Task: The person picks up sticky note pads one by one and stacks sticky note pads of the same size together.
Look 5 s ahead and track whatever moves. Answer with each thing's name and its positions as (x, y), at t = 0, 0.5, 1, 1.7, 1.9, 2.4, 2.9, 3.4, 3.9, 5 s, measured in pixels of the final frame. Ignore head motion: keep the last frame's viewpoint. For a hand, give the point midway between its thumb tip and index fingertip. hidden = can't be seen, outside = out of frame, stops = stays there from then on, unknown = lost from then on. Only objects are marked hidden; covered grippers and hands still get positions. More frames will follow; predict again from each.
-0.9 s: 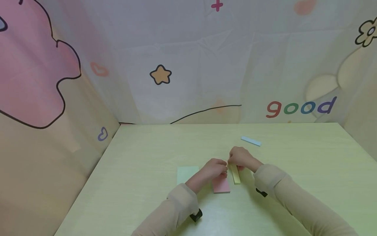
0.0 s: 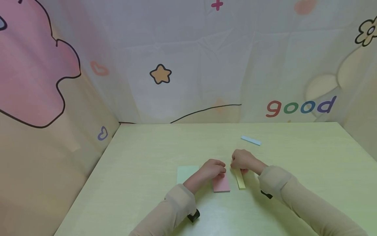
left hand: (225, 165) (225, 165) (222, 165) (214, 168) (213, 169) (212, 176) (213, 179) (214, 180) (213, 181) (214, 175)
right hand: (233, 163) (233, 164) (233, 159) (224, 163) (223, 164) (225, 171) (226, 175) (226, 176) (226, 177) (227, 169)

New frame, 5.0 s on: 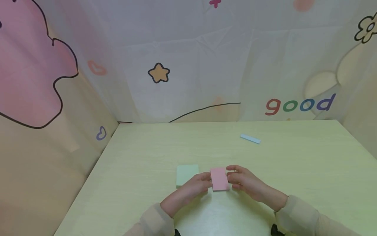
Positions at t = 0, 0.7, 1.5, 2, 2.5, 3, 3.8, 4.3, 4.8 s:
right hand: (226, 168) (228, 165) (239, 152) (246, 142) (251, 138) (250, 136) (247, 139) (247, 144) (245, 146)

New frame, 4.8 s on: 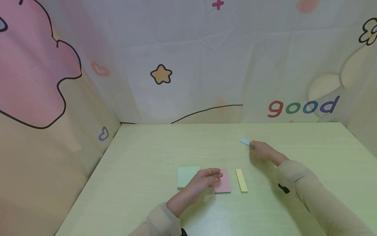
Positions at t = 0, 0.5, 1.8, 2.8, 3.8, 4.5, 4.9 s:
narrow blue sticky note pad: (248, 143) (247, 144) (248, 147) (243, 147) (248, 151) (250, 153) (251, 154)
left hand: (219, 171) (216, 164) (224, 158) (228, 167) (229, 169) (238, 175) (243, 183)
right hand: (247, 148) (246, 141) (247, 142) (241, 141) (243, 143) (246, 144) (247, 144)

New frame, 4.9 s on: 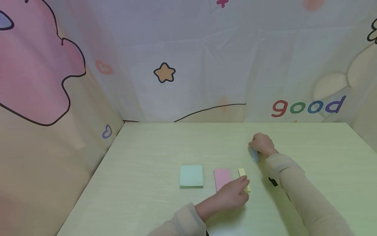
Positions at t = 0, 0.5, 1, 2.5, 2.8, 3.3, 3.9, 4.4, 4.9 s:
narrow blue sticky note pad: (254, 153) (255, 155) (256, 157) (247, 169) (247, 173) (245, 174) (245, 176) stops
left hand: (246, 182) (245, 191) (244, 195) (246, 194) (246, 195) (244, 198) stops
right hand: (250, 143) (250, 145) (250, 146) (241, 157) (240, 160) (240, 160) (242, 161) (243, 164) (244, 165)

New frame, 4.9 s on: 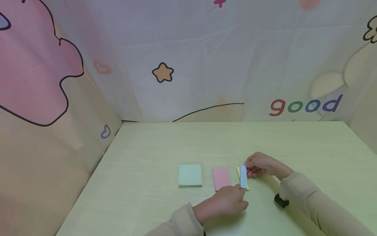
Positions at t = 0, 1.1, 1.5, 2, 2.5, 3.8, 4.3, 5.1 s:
left hand: (240, 199) (240, 200) (240, 200) (240, 200) (241, 182) (243, 175) stops
right hand: (242, 164) (239, 163) (239, 163) (239, 164) (241, 161) (236, 158) stops

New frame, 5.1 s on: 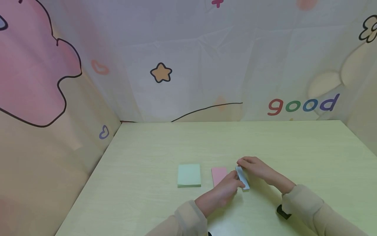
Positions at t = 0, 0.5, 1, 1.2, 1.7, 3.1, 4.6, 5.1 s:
narrow blue sticky note pad: (243, 178) (243, 178) (242, 178) (242, 178) (242, 178) (241, 175) (240, 170) (240, 170)
left hand: (240, 173) (237, 173) (237, 174) (237, 174) (239, 174) (239, 177) (217, 177) unknown
right hand: (236, 160) (241, 158) (243, 162) (243, 164) (243, 166) (245, 168) (231, 174) (230, 174)

